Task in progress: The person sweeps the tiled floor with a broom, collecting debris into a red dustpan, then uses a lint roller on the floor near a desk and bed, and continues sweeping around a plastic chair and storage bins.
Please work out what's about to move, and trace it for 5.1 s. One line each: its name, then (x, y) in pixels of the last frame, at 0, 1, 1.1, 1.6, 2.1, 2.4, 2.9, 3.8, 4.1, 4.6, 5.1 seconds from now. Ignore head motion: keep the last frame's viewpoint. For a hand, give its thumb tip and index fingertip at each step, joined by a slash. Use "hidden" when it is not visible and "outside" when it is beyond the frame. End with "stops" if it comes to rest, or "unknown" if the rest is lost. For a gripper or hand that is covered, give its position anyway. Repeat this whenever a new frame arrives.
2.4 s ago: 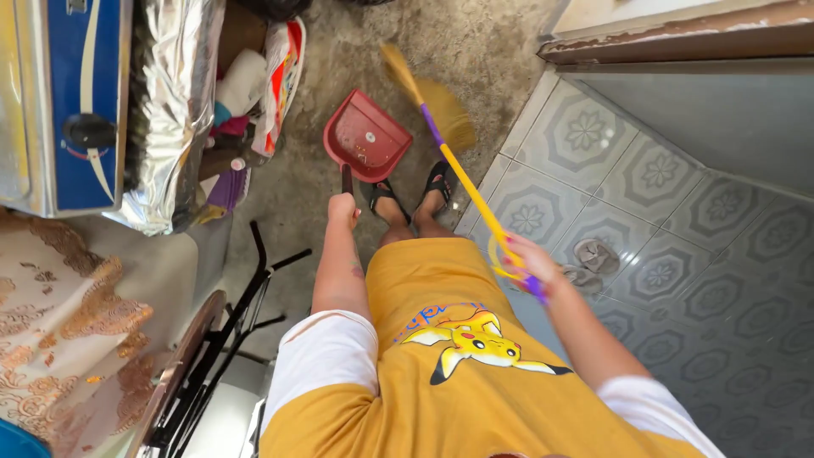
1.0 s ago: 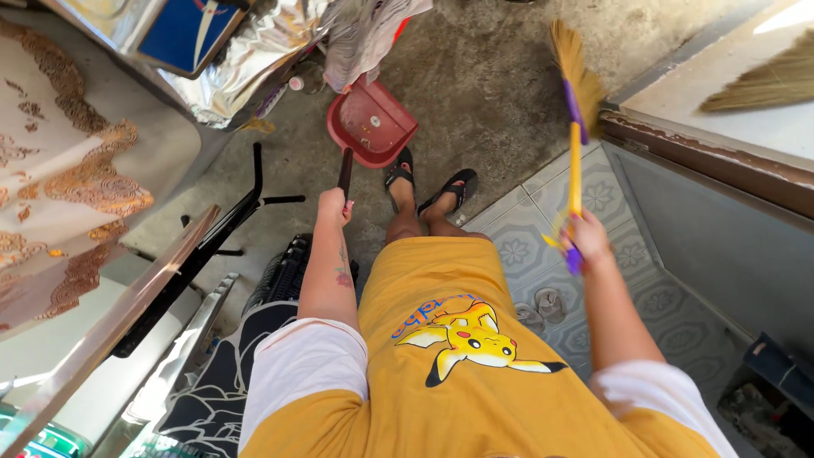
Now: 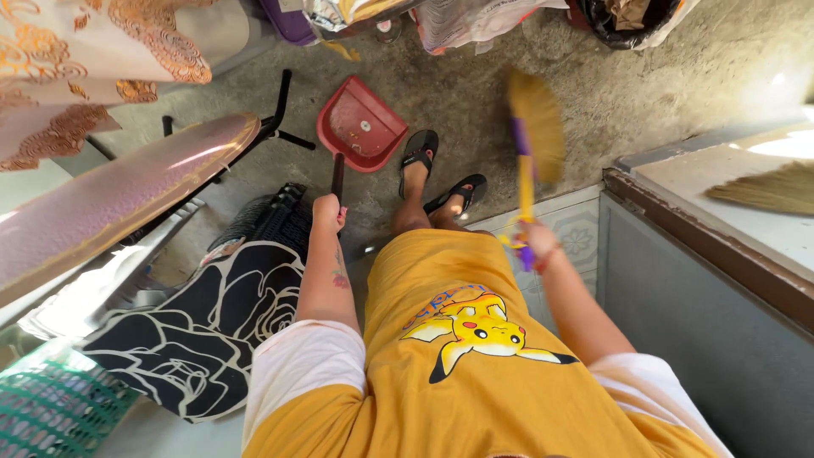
yellow and purple grass broom: (525, 165) (477, 142) (448, 174) (397, 144) (422, 199) (527, 140) (409, 222) (736, 269) (740, 264) (741, 221) (743, 227)
red dustpan with black handle: (360, 127) (362, 207) (361, 208) (349, 213) (350, 213) (349, 208) (349, 223) (507, 148) (659, 98) (733, 17) (728, 14)
left hand: (336, 196)/(346, 198) (374, 255)/(383, 255) (375, 258)/(380, 255) (376, 268)/(383, 264) (370, 266)/(377, 261) (363, 271)/(374, 272) (360, 275)/(370, 275) (485, 260)/(483, 261) (568, 244)/(563, 247) (624, 187)/(606, 169) (579, 185)/(571, 176)
right hand: (516, 215)/(514, 215) (507, 198)/(507, 191) (493, 220)/(490, 210) (472, 198)/(465, 180) (527, 233)/(514, 214) (619, 217)/(602, 203) (473, 254)/(467, 252) outside/(744, 300) (772, 285)/(770, 268) (804, 237)/(789, 230) (806, 251)/(790, 241)

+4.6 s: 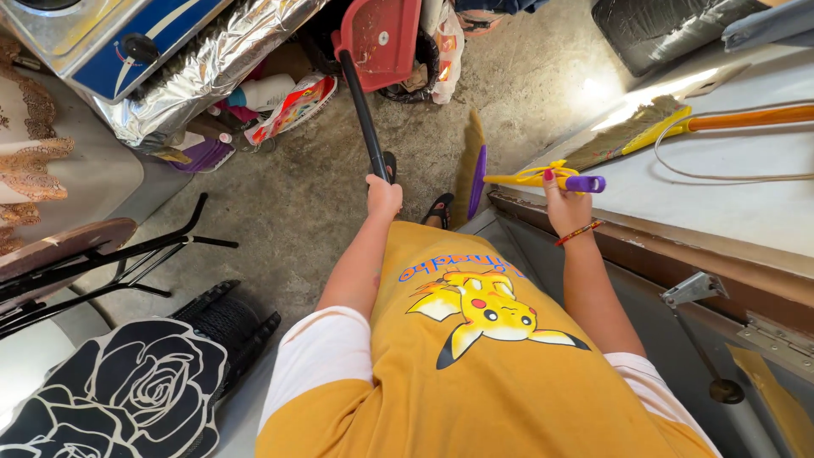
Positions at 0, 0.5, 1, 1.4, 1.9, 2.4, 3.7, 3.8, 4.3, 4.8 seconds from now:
yellow and purple grass broom: (502, 179) (498, 183) (531, 204) (532, 170) (481, 94) (491, 105) (496, 108) (490, 114) (479, 108) (500, 106)
red dustpan with black handle: (375, 51) (391, 50) (417, 48) (412, 39) outside (403, 3) (379, 32) (377, 31) (377, 44) (381, 29)
left hand: (394, 183)/(379, 175) (372, 195)/(364, 190) (362, 181)/(352, 171) (351, 171)/(340, 161) (332, 158)/(322, 143) (344, 152)/(337, 146) (367, 160)/(352, 152) (365, 160)/(349, 152) (368, 157)/(353, 150) (361, 158)/(350, 149)
right hand: (546, 174)/(548, 174) (546, 183)/(545, 182) (559, 202)/(563, 197) (556, 182)/(556, 170) (492, 118)/(488, 118) (492, 142)/(491, 144) (494, 153)/(490, 153) (490, 155)/(487, 155) (485, 157)/(484, 161) (518, 149)/(515, 156)

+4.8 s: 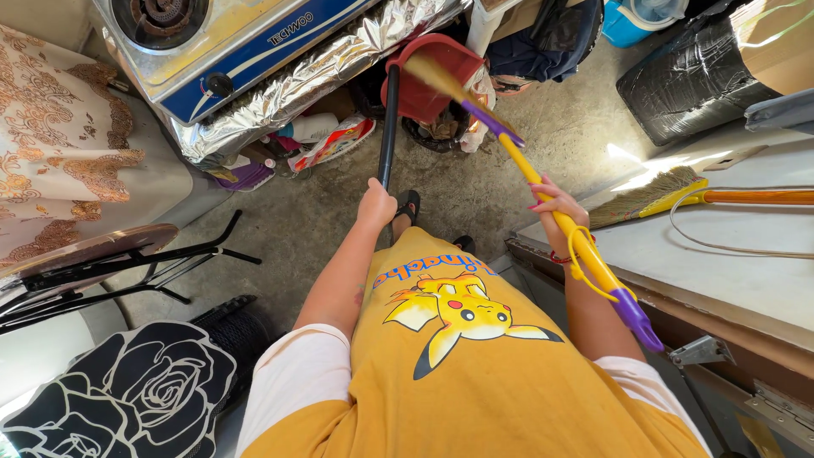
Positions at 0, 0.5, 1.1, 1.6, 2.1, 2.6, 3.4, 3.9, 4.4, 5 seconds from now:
yellow and purple grass broom: (521, 163) (504, 170) (522, 179) (554, 254) (537, 283) (535, 258) (585, 244) (649, 221) outside outside
red dustpan with black handle: (420, 87) (436, 86) (452, 72) (487, 121) (556, 168) (572, 173) (559, 179) stops
left hand: (388, 196)/(378, 187) (388, 206)/(379, 196) (368, 208)/(362, 187) (369, 193)/(364, 172) (561, 170)/(552, 172) (600, 207)/(605, 206) (643, 255)/(628, 256) (689, 266)/(680, 266) unknown
right hand: (536, 203)/(533, 209) (506, 198)/(504, 199) (529, 210)/(529, 215) (556, 276)/(556, 275) (534, 290)/(532, 287) (528, 268)/(526, 263) (557, 231)/(560, 230) (626, 256)/(634, 259) outside unknown

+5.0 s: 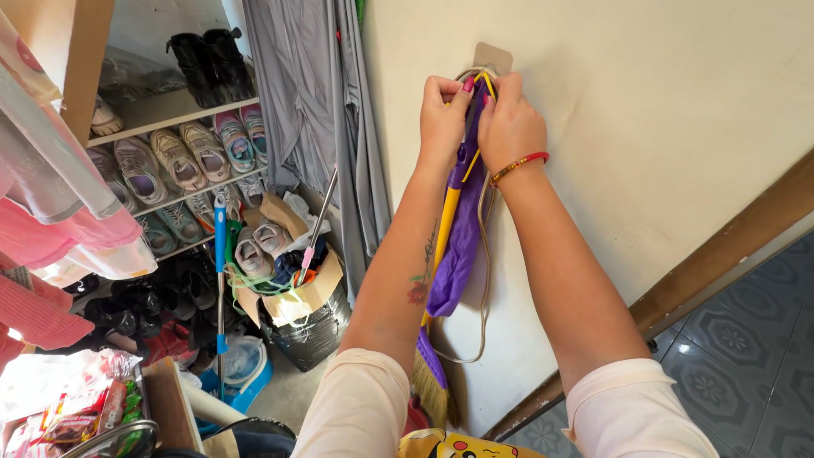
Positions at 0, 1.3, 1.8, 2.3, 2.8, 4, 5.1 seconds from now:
yellow and purple grass broom: (443, 242) (438, 283) (438, 283) (438, 283) hidden hidden hidden
left hand: (471, 78)/(463, 85) (359, 446)/(347, 417) outside/(427, 434) outside/(476, 443) outside (741, 373)/(749, 368) outside
right hand: (489, 96)/(500, 81) (482, 413)/(473, 388) outside outside outside outside outside

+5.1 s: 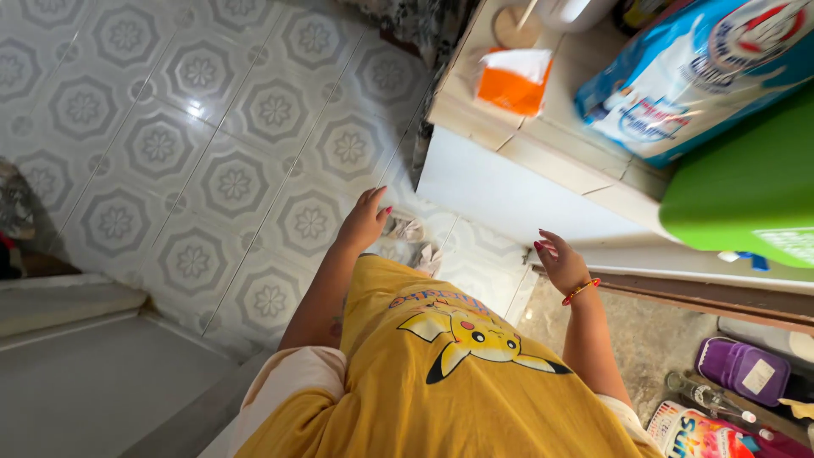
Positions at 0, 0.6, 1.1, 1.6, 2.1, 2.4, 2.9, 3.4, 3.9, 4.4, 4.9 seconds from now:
left hand: (387, 212)/(381, 190) (357, 175)/(356, 158) (250, 155)/(239, 143) (81, 34)/(67, 21) outside outside outside outside outside outside outside
right hand: (537, 248)/(542, 231) (501, 210)/(503, 190) (368, 121)/(360, 109) (260, 1)/outside outside outside outside outside outside outside outside

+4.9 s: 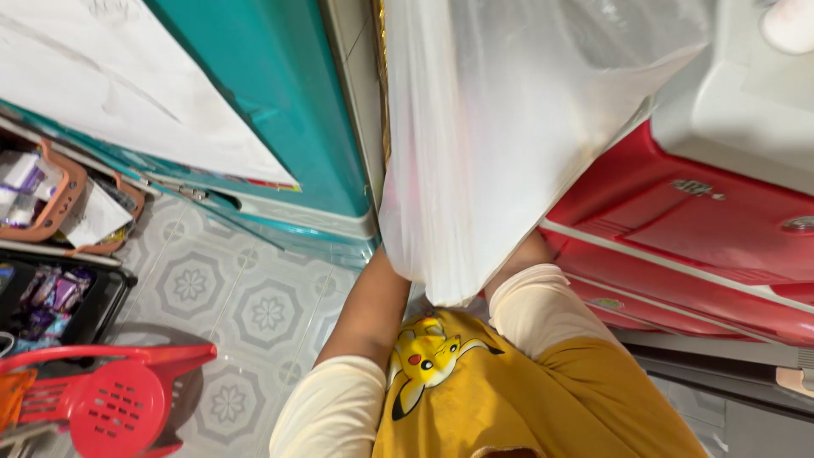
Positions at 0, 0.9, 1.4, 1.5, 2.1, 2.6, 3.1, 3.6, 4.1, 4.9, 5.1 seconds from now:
long-handled lint roller: hidden hidden (461, 324) (465, 326) (443, 352) (317, 431) (338, 385) (358, 402) outside outside outside
translucent plastic roller cover: hidden hidden (436, 284) (435, 292) (320, 392) outside (218, 397) outside outside outside outside
left hand: (435, 216)/(429, 197) (435, 181)/(419, 160) (454, 171)/(430, 143) (476, 188)/(457, 154) (378, 363)/(377, 368) (360, 406)/(355, 405) outside outside outside outside outside
right hand: (438, 98)/(459, 71) (442, 248)/(444, 239) (465, 346)/(467, 343) (478, 343)/(482, 342) (592, 304)/(572, 318) (490, 382)/(488, 348) (423, 392)/(414, 384) (429, 392)/(423, 387) outside (214, 443)/(202, 429) outside

